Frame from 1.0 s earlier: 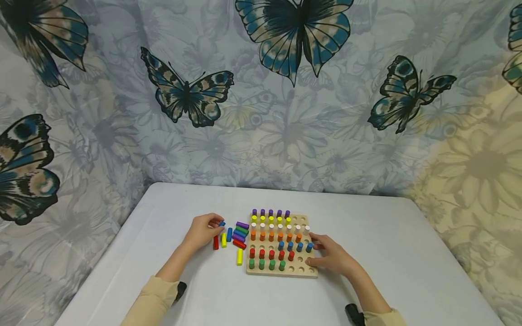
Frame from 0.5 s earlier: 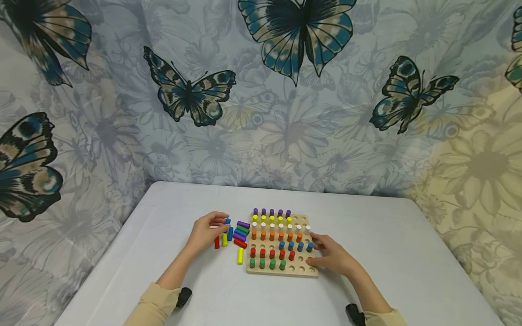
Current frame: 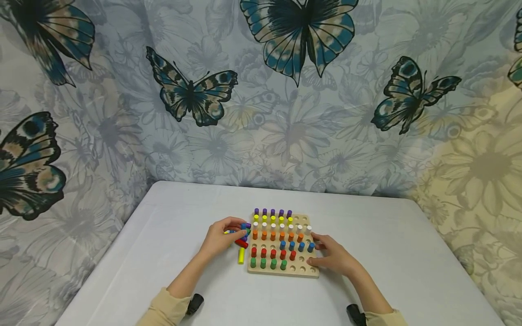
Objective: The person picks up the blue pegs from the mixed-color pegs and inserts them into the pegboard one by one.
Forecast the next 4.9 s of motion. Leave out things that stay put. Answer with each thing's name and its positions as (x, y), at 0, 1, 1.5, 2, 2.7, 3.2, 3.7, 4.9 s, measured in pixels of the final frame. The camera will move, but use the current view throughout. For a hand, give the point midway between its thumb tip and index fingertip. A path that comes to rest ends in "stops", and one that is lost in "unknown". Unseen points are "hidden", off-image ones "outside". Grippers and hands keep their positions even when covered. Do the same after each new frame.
blue peg: (244, 227) (274, 236) (274, 239) (273, 241) stops
left hand: (252, 228) (283, 238) (285, 241) (284, 244) (283, 244) (280, 240) (272, 234) (245, 229)

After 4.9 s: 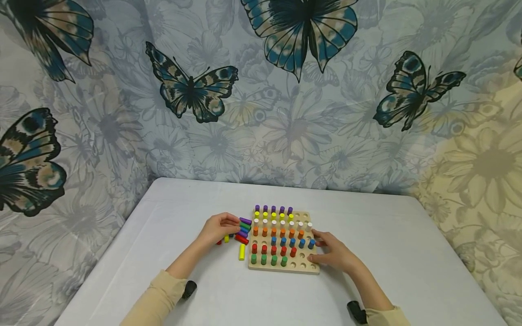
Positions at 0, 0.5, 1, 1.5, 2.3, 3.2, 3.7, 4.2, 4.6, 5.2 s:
blue peg: hidden (232, 228) (234, 226) (235, 226) (234, 225) (237, 224) (243, 226) (252, 226) (261, 230) (263, 237)
left hand: (246, 226) (242, 227) (243, 227) (243, 228) (242, 226) (247, 225) (252, 227) (263, 228) (271, 231) (272, 239)

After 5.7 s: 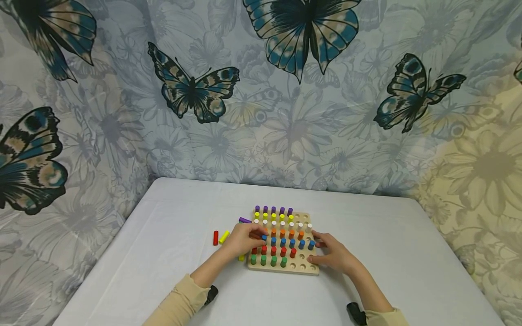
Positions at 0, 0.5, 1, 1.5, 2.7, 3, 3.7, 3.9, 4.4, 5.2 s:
left hand: (274, 241) (273, 242) (270, 237) (261, 226) (241, 219) (248, 225) (254, 232) (254, 232) (255, 233) (254, 229)

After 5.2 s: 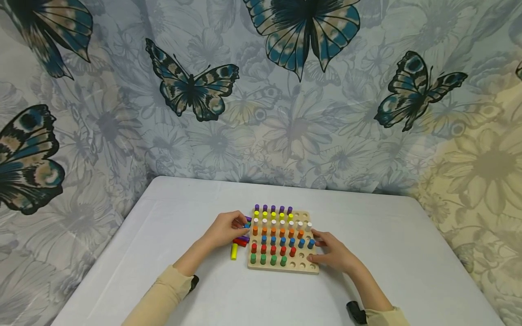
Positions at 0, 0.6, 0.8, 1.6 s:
blue peg: (247, 225) (253, 230) (254, 232) (255, 235)
left hand: (254, 228) (260, 232) (261, 235) (262, 238)

